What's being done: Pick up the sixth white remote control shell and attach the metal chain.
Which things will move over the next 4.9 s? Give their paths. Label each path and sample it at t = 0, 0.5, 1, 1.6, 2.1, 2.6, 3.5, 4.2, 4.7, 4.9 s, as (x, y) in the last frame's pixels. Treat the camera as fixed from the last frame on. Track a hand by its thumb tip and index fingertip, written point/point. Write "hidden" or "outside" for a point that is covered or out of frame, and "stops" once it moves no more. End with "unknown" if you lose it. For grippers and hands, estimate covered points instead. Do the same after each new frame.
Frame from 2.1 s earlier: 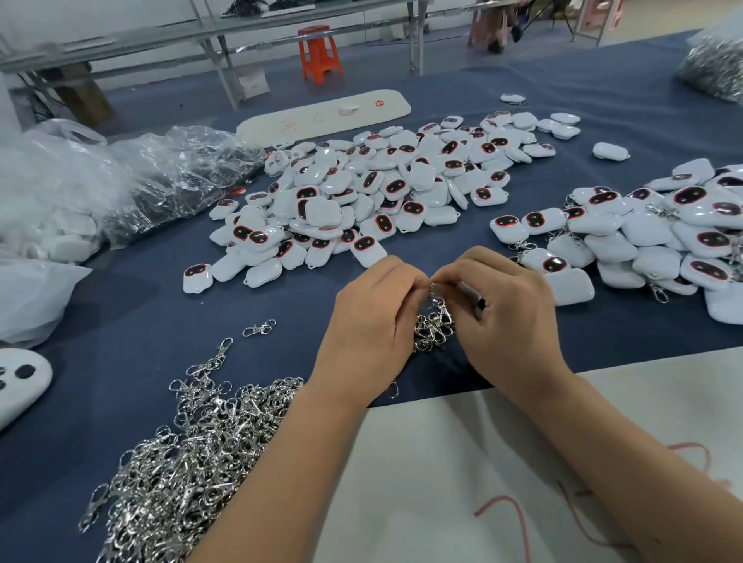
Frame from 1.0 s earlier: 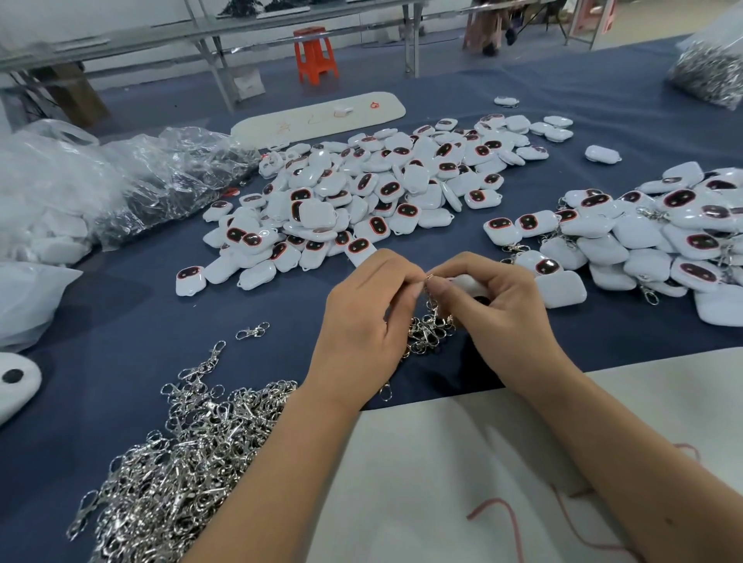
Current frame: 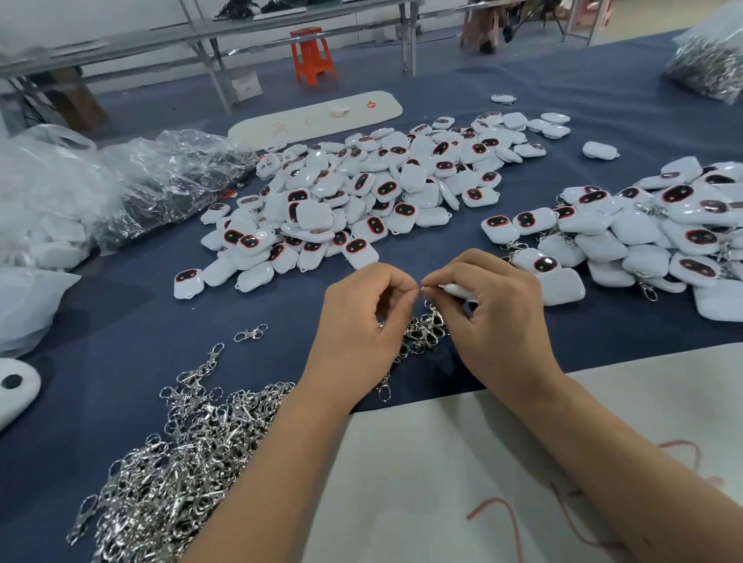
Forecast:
white remote shell with red-black button panel: (462, 295) (462, 296) (465, 294) (472, 285) (467, 288) (459, 285) (464, 303) (461, 300) (458, 294) (445, 284)
silver metal keychain clasp: (419, 290) (419, 294) (419, 294) (424, 279) (420, 288) (424, 301) (435, 317) (436, 301) (429, 300) (414, 301)
left hand: (411, 291)/(416, 296) (409, 295)/(416, 302) (412, 300)/(413, 303) (413, 273)/(421, 280) (408, 289)/(415, 295) (415, 296)/(416, 306) (424, 310)/(425, 314) (427, 297)/(426, 303) (414, 294)/(427, 299) (400, 291)/(407, 299)
right hand: (431, 288)/(430, 286) (432, 290)/(428, 291) (425, 292)/(423, 292) (429, 277)/(431, 284) (425, 288)/(425, 294) (441, 273)/(450, 274) (444, 278)/(450, 299) (444, 272)/(447, 296) (449, 279)/(445, 281) (431, 275)/(433, 278)

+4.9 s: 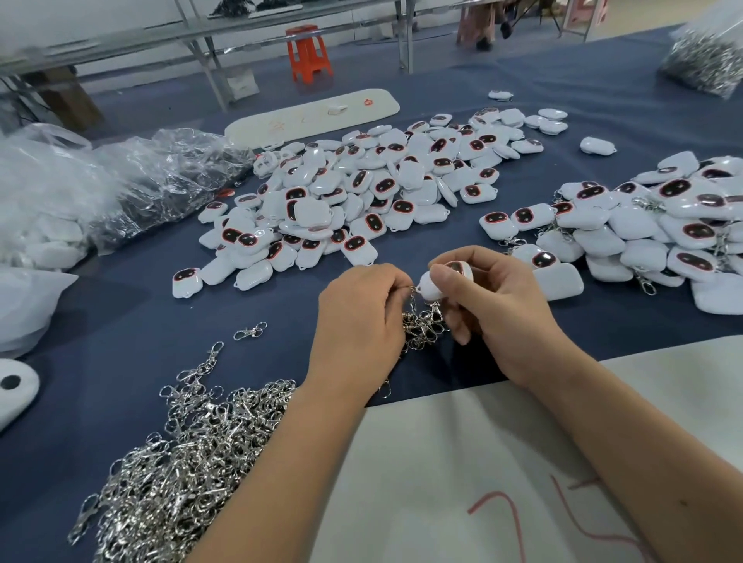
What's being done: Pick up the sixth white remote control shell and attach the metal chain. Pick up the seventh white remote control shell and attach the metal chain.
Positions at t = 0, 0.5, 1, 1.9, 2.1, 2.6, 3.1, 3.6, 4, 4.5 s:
white remote shell with red-black button panel: (445, 280) (443, 275) (431, 273) (451, 260) (448, 262) (447, 271) (453, 262) (537, 277) (620, 292) (620, 292)
white remote shell with red-black button panel: (359, 250) (359, 250) (359, 250) (359, 250) (359, 250) (359, 250) (359, 250) (359, 250) (367, 250) (433, 287)
silver metal keychain clasp: (413, 297) (415, 287) (401, 275) (417, 269) (411, 278) (407, 281) (411, 281) hidden hidden hidden
left hand: (399, 287)/(407, 295) (404, 282)/(414, 284) (395, 271)/(396, 266) (404, 269)/(411, 258) (406, 274)/(407, 263) (385, 279)/(406, 275) (403, 277)/(399, 261) (402, 287)/(406, 268) (378, 293)/(377, 251) (430, 320)/(432, 298)
right hand: (430, 271)/(432, 274) (434, 265)/(438, 267) (416, 288)/(424, 263) (448, 259)/(436, 248) (442, 265)/(429, 250) (427, 278)/(429, 261) (432, 273)/(437, 245) (507, 246)/(599, 203) (431, 283)/(432, 240) (441, 299)/(415, 257)

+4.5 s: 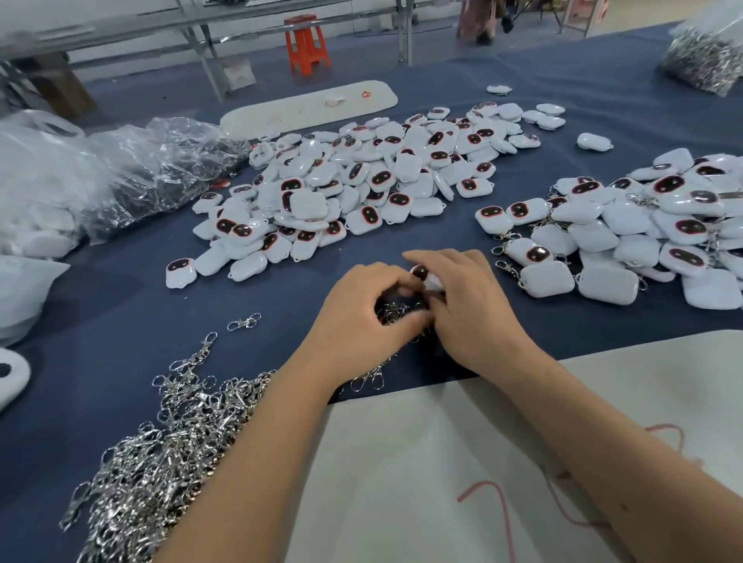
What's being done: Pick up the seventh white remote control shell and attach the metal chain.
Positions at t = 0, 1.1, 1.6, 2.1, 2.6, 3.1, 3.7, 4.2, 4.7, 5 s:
white remote shell with red-black button panel: (427, 280) (463, 286) (460, 287) (462, 286) (465, 284) (473, 283) (462, 255) (460, 270) (459, 275) (465, 272)
silver metal keychain clasp: hidden (407, 282) (404, 283) (412, 291) (415, 286) (421, 278) (424, 289) (427, 295) (425, 293) (433, 281)
left hand: (423, 312)/(426, 290) (412, 289)/(410, 279) (410, 288)/(398, 281) (399, 280)/(407, 287) (401, 280)/(411, 285) (405, 272)/(417, 276) (405, 282)/(413, 293) (415, 285)/(416, 295) (403, 295)/(419, 294) (419, 281)/(426, 278)
right hand: (436, 292)/(410, 250) (414, 275)/(414, 288) (411, 284)/(406, 280) (416, 278)/(412, 281) (420, 276)/(417, 281) (427, 268)/(424, 273) (447, 258)/(444, 232) (444, 251)/(459, 258) (442, 259)/(464, 267) (453, 253)/(471, 262)

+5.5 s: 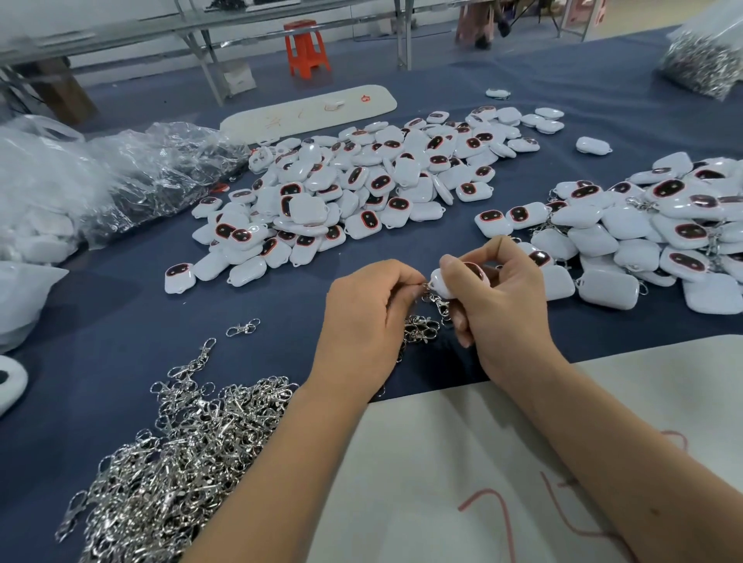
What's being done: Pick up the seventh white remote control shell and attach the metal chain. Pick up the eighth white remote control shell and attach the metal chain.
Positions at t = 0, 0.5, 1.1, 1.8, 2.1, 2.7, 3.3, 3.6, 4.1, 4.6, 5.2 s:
white remote shell with red-black button panel: (459, 279) (433, 269) (425, 268) (430, 259) (431, 261) (437, 264) (425, 265) (431, 265) (449, 257) (495, 249) (554, 240)
white remote shell with red-black button panel: (304, 250) (304, 250) (304, 250) (304, 250) (304, 250) (304, 250) (304, 250) (304, 250) (304, 250) (309, 247) (425, 289)
silver metal keychain clasp: (426, 291) (404, 282) (392, 280) (400, 267) (401, 276) (408, 283) (390, 278) (399, 274) (414, 270) hidden hidden
left hand: (413, 285)/(422, 290) (390, 281)/(400, 280) (384, 269)/(389, 262) (395, 270)/(399, 254) (397, 272)/(396, 260) (399, 286)/(410, 274) (392, 274)/(395, 259) (393, 275)/(401, 264) (395, 277)/(401, 257) (354, 274)/(326, 253) (397, 302)/(409, 293)
right hand: (446, 257)/(467, 271) (414, 277)/(442, 256) (413, 282)/(418, 256) (422, 273)/(423, 246) (427, 265)/(422, 252) (435, 258)/(426, 266) (413, 278)/(419, 257) (425, 271)/(427, 254) (434, 260)/(450, 245) (476, 246)/(528, 208) (424, 295)/(410, 254)

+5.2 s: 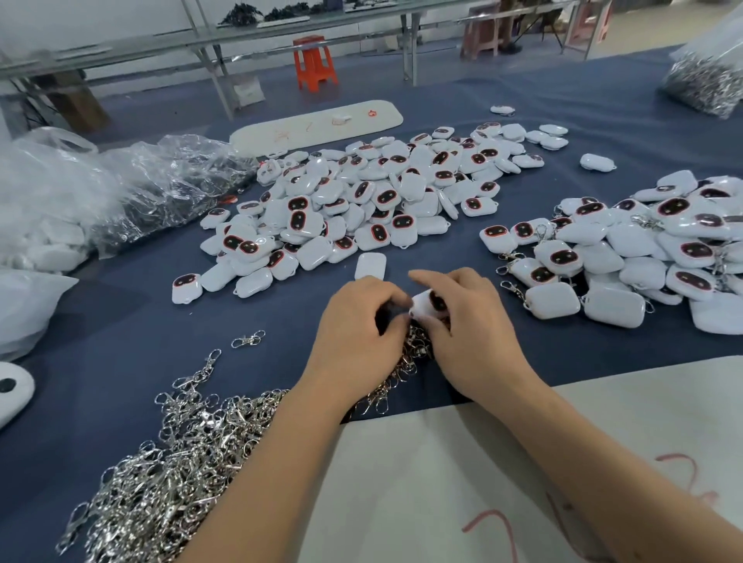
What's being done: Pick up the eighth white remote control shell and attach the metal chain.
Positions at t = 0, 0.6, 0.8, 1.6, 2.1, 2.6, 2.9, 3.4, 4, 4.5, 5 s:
white remote shell with red-black button panel: (430, 305) (497, 285) (484, 288) (471, 309) (469, 307) (471, 307) (467, 310) (471, 307) (468, 310) (464, 314) (464, 322)
silver metal keychain clasp: hidden (420, 332) (408, 315) (413, 296) (415, 294) (409, 292) (411, 292) (421, 292) (424, 296) (414, 299) (418, 307)
left hand: (401, 316)/(414, 308) (421, 327)/(421, 329) (398, 298)/(407, 308) (411, 304)/(408, 292) (409, 296)/(410, 291) (399, 288)/(402, 282) (406, 290)/(408, 287) (418, 298)/(421, 292) (422, 303)/(422, 300) (405, 297)/(415, 301) (406, 296)/(416, 304)
right hand: (429, 310)/(415, 268) (475, 274)/(477, 259) (451, 278)/(456, 269) (421, 295)/(420, 300) (424, 293)/(422, 293) (430, 286)/(424, 285) (423, 290)/(419, 287) (428, 289)/(422, 289) (426, 294)/(424, 302) (420, 298)/(414, 296) (420, 297)/(415, 302)

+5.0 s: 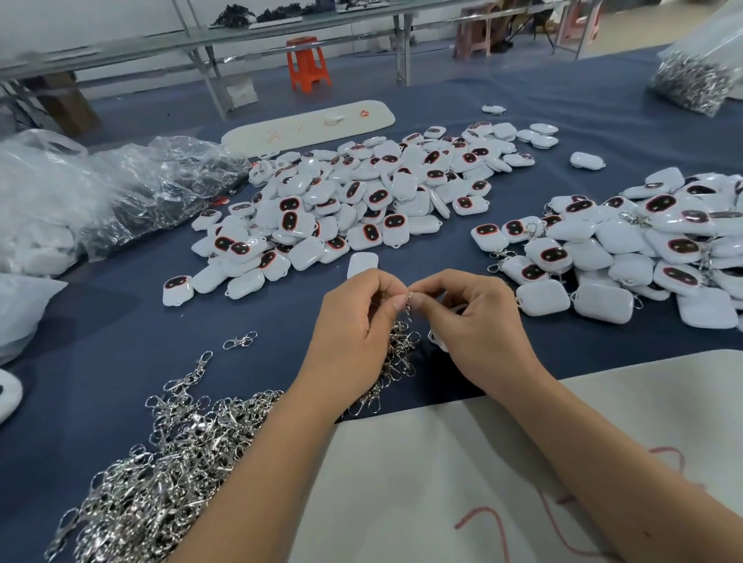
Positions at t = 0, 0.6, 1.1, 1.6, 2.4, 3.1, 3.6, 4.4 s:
white remote shell with red-black button panel: (453, 319) (455, 315) (452, 300) (440, 279) (437, 289) (446, 280) (436, 280) (425, 278)
silver metal keychain clasp: (409, 305) (415, 303) (406, 303) (413, 311) (414, 313) (418, 295) (405, 297) (394, 286)
left hand: (397, 295)/(407, 303) (399, 290)/(407, 300) (389, 295)/(399, 309) (404, 304)/(406, 314) (405, 305)/(405, 313) (411, 297)/(417, 291) (398, 285)/(404, 279) (393, 282)/(390, 272)
right hand: (411, 296)/(406, 301) (414, 294)/(413, 298) (438, 262)/(440, 280) (431, 274)/(436, 257) (431, 290)/(423, 273) (442, 277)/(432, 269) (430, 272)/(429, 266) (414, 286)/(416, 266)

